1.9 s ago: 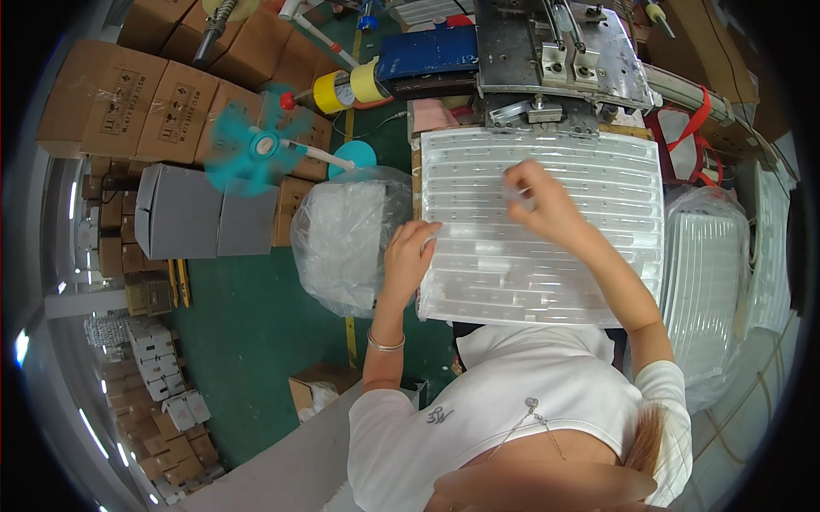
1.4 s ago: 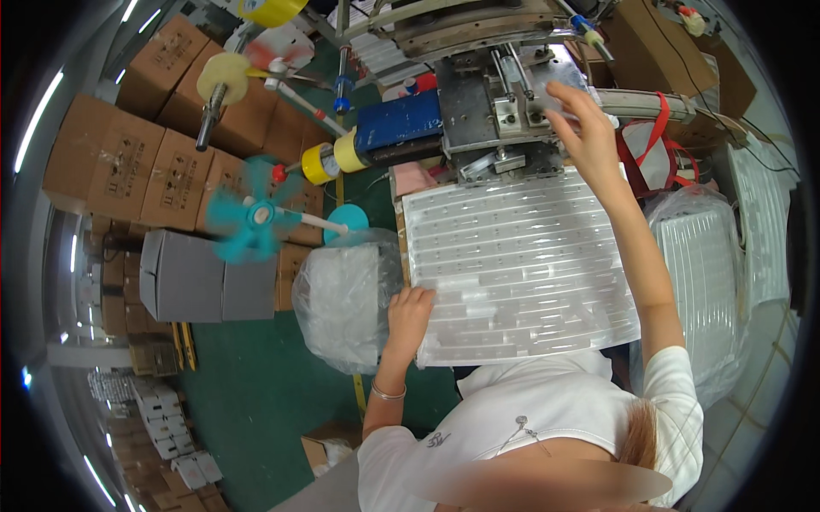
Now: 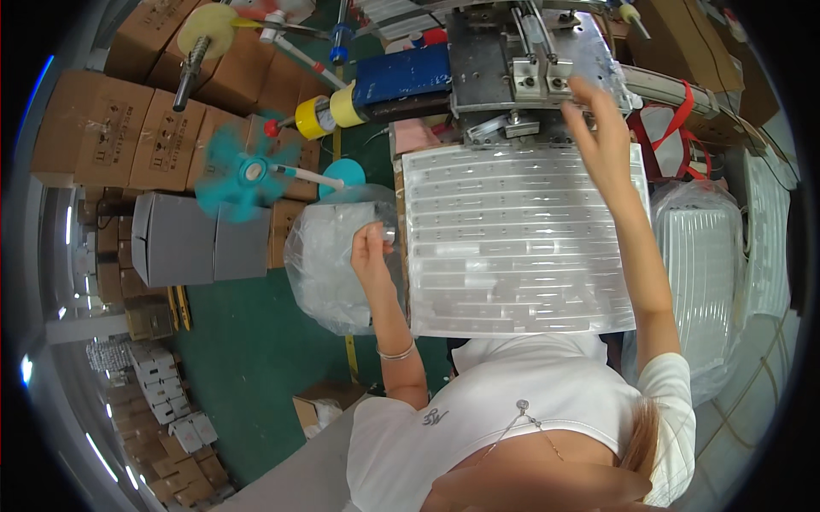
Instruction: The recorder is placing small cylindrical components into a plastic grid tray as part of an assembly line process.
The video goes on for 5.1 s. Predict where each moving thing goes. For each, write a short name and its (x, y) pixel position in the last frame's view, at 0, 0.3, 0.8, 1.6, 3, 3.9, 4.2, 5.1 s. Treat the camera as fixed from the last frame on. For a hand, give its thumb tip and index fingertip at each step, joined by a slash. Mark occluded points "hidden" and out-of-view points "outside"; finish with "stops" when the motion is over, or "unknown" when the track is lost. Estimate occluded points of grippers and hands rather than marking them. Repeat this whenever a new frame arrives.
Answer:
small clear plastic tube: (387, 234) (376, 261) (394, 244) hidden hidden hidden hidden hidden
small clear plastic tube: (534, 33) (534, 33) (534, 33) (526, 23) (466, 244) hidden hidden hidden
small clear plastic tube: hidden hidden (498, 282) (599, 81) (529, 48) (522, 38) (505, 150) (470, 198)
small clear plastic tube: hidden hidden hidden hidden (514, 232) (556, 47) (546, 31) (547, 50)
left hand: (382, 225)/(383, 218) (360, 255)/(367, 248) (388, 249)/(388, 237) (539, 63)/(525, 41) (473, 257)/(478, 242) (540, 65)/(529, 42) (526, 163)/(515, 140) (467, 190)/(474, 183)
right hand: (567, 105)/(569, 87) (458, 267)/(441, 256) (512, 287)/(499, 281) (600, 95)/(601, 74) (527, 241)/(518, 227) (565, 68)/(566, 46) (548, 49)/(551, 33) (597, 281)/(590, 275)

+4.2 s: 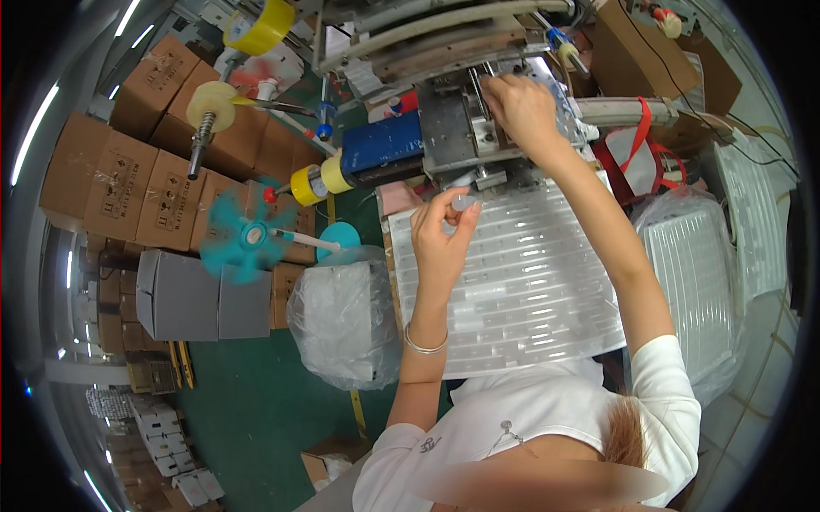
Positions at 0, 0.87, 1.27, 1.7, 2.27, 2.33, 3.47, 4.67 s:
small clear plastic tube: (463, 202) (439, 250) (455, 219) hidden hidden hidden hidden hidden
small clear plastic tube: (484, 84) (484, 104) (484, 104) (440, 94) (386, 138) (376, 142) (467, 288) hidden
small clear plastic tube: hidden (561, 310) (553, 169) (533, 121) (476, 85) (478, 80) (485, 102) (445, 144)
small clear plastic tube: hidden hidden hidden hidden hidden hidden (513, 275) (471, 87)
left hand: (478, 210)/(465, 192) (432, 243)/(437, 236) (452, 223)/(454, 213) (470, 116)/(451, 95) (429, 156)/(418, 143) (404, 155)/(392, 145) (470, 298)/(469, 285) (464, 148)/(453, 130)
right hand: (488, 101)/(489, 85) (569, 303)/(561, 299) (560, 184)/(553, 169) (530, 136)/(530, 114) (484, 95)/(483, 83) (487, 96)/(486, 82) (523, 291)/(514, 282) (480, 104)/(478, 88)

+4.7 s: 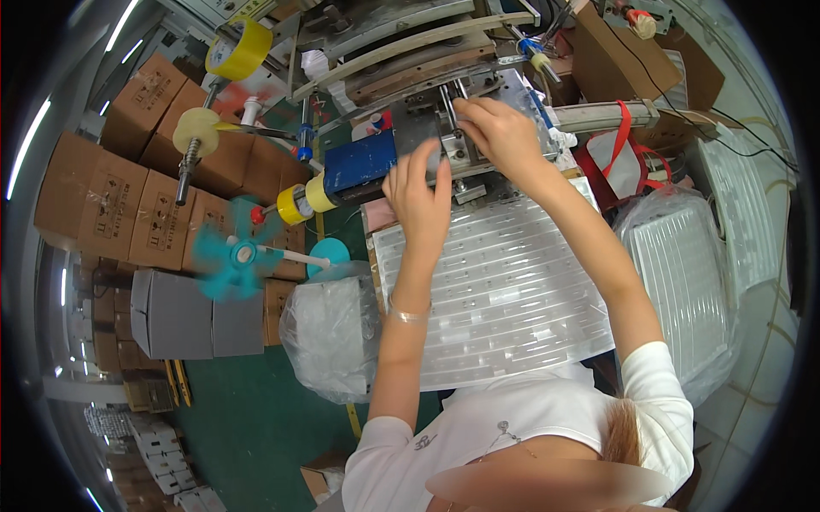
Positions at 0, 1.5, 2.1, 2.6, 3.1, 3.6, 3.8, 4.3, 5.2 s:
small clear plastic tube: (433, 160) (461, 264) (472, 273) (465, 264) hidden hidden hidden hidden hidden
small clear plastic tube: (455, 106) (465, 113) (465, 113) (465, 113) (465, 113) (454, 124) (463, 215) (508, 286) hidden
small clear plastic tube: hidden (520, 289) (519, 289) (540, 229) (545, 178) (494, 119) (463, 98) (427, 134) (427, 134)
small clear plastic tube: hidden hidden hidden hidden hidden hidden hidden (554, 225) (584, 209)
left hand: (450, 164)/(439, 147) (469, 264)/(469, 256) (469, 274)/(472, 270) (466, 273)/(472, 263) (450, 233)/(450, 213) (462, 147)/(450, 131) (473, 220)/(459, 202) (505, 305)/(506, 293) (502, 276)/(503, 260)
right hand: (465, 121)/(463, 105) (533, 295)/(523, 292) (533, 294)/(523, 292) (532, 237)/(531, 223) (551, 193)/(542, 176) (497, 134)/(497, 115) (463, 117)/(458, 105) (566, 241)/(557, 219) (584, 219)/(579, 203)

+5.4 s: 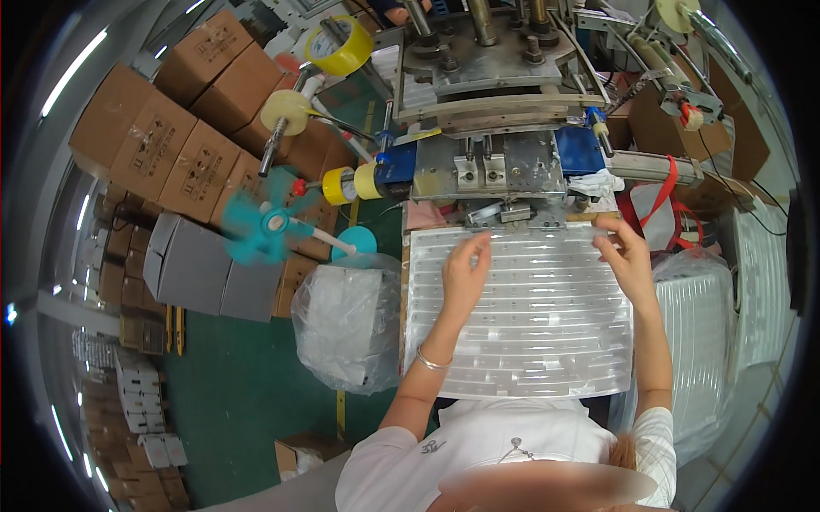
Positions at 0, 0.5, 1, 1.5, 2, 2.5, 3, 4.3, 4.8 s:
small clear plastic tube: (478, 147) (512, 141) (476, 236) (484, 256) (474, 250) hidden hidden hidden hidden
small clear plastic tube: (600, 232) (532, 138) (527, 137) (527, 137) (527, 137) (498, 125) (529, 243) hidden hidden
small clear plastic tube: hidden hidden hidden (571, 310) (571, 226) (560, 161) (524, 127) (473, 145) (520, 138)
small clear plastic tube: hidden hidden hidden hidden hidden hidden hidden (566, 215) (549, 149)
left hand: (491, 253)/(492, 241) (517, 161)/(509, 142) (484, 245)/(474, 232) (485, 258)/(486, 249) (477, 256)/(480, 247) (514, 146)/(500, 133) (537, 256)/(531, 235) (499, 248)/(493, 228) (533, 164)/(517, 143)
right hand: (598, 241)/(596, 226) (539, 154)/(538, 136) (561, 204)/(562, 186) (575, 323)/(570, 319) (558, 235)/(562, 231) (553, 167)/(558, 150) (532, 142)/(535, 124) (571, 226)/(568, 210) (550, 162)/(551, 143)

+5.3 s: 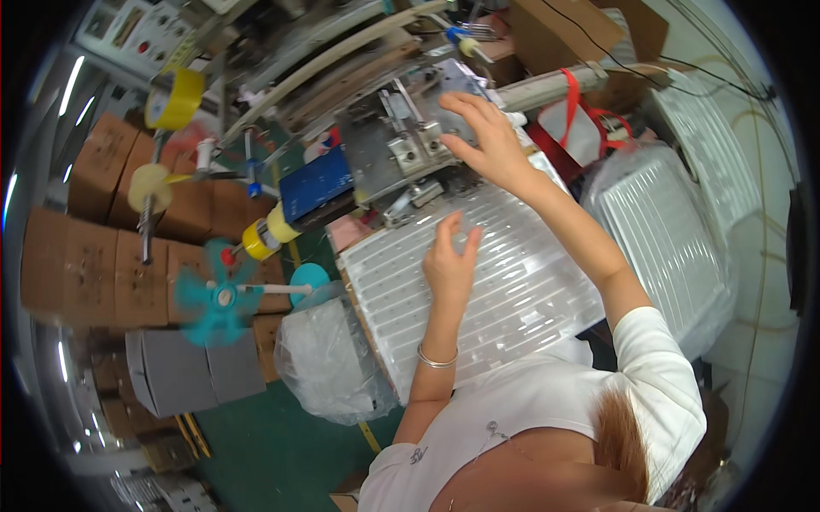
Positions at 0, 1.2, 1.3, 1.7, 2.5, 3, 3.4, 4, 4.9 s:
small clear plastic tube: (401, 106) (401, 106) (401, 106) (405, 138) (567, 229) hidden hidden hidden hidden
small clear plastic tube: hidden (561, 174) (560, 171) (414, 119) (403, 117) (403, 117) (403, 117) (384, 162) (352, 320)
small clear plastic tube: hidden hidden hidden hidden hidden hidden (413, 328) (419, 110) (412, 115)
left hand: (481, 231)/(463, 217) (532, 243)/(528, 216) (512, 230)/(504, 203) (415, 147)/(401, 132) (572, 247)/(578, 235) (353, 318)/(347, 311) (349, 268)/(339, 258) (389, 172)/(372, 160) (335, 317)/(336, 310)
right hand: (450, 138)/(448, 102) (559, 186)/(554, 173) (558, 183)/(551, 168) (423, 129)/(418, 106) (557, 132)/(552, 119) (426, 319)/(408, 315) (432, 333)/(424, 332) (428, 116)/(422, 102) (437, 367)/(425, 365)

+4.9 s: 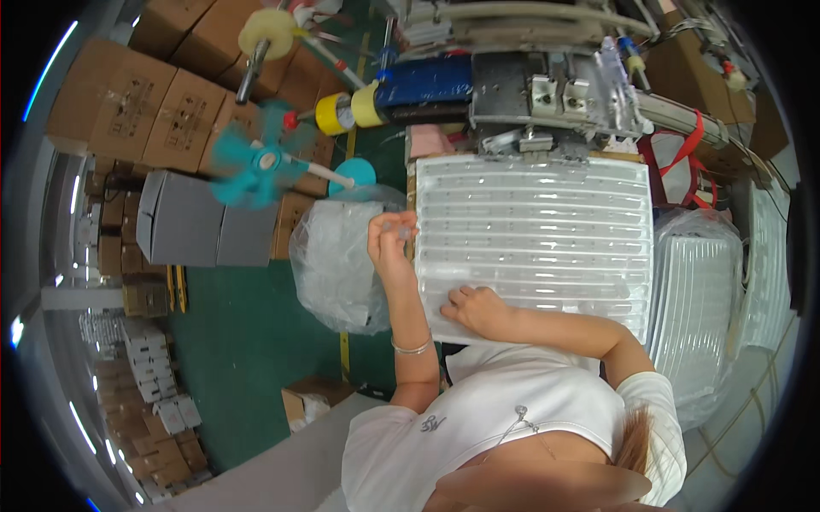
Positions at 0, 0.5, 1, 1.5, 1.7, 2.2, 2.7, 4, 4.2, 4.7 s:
small clear plastic tube: (404, 232) (469, 185) hidden hidden hidden hidden hidden hidden hidden hidden
small clear plastic tube: (559, 65) (559, 65) (524, 47) (428, 214) (431, 245) (428, 268) hidden hidden hidden hidden
small clear plastic tube: (447, 305) (576, 185) (583, 92) (549, 43) (551, 47) (554, 62) (554, 62) (504, 154) (466, 212) (454, 260)
small clear plastic tube: hidden hidden hidden hidden hidden (614, 261) (633, 264) (559, 50) (559, 60) (559, 60)
left hand: (390, 221)/(395, 214) (480, 185)/(471, 171) (535, 76)/(523, 53) (436, 221)/(426, 205) (436, 251)/(427, 236) (429, 278)/(430, 264) (482, 282)/(488, 276) (510, 168)/(503, 143) (467, 224)/(465, 201) (457, 278)/(457, 270)
right hand: (458, 314)/(448, 307) (564, 193)/(566, 175) (582, 104)/(585, 82) (549, 58)/(547, 49) (560, 70)/(559, 47) (623, 269)/(613, 257) (628, 274)/(627, 263) (560, 67)/(561, 51) (578, 93)/(589, 62) (508, 279)/(497, 274)

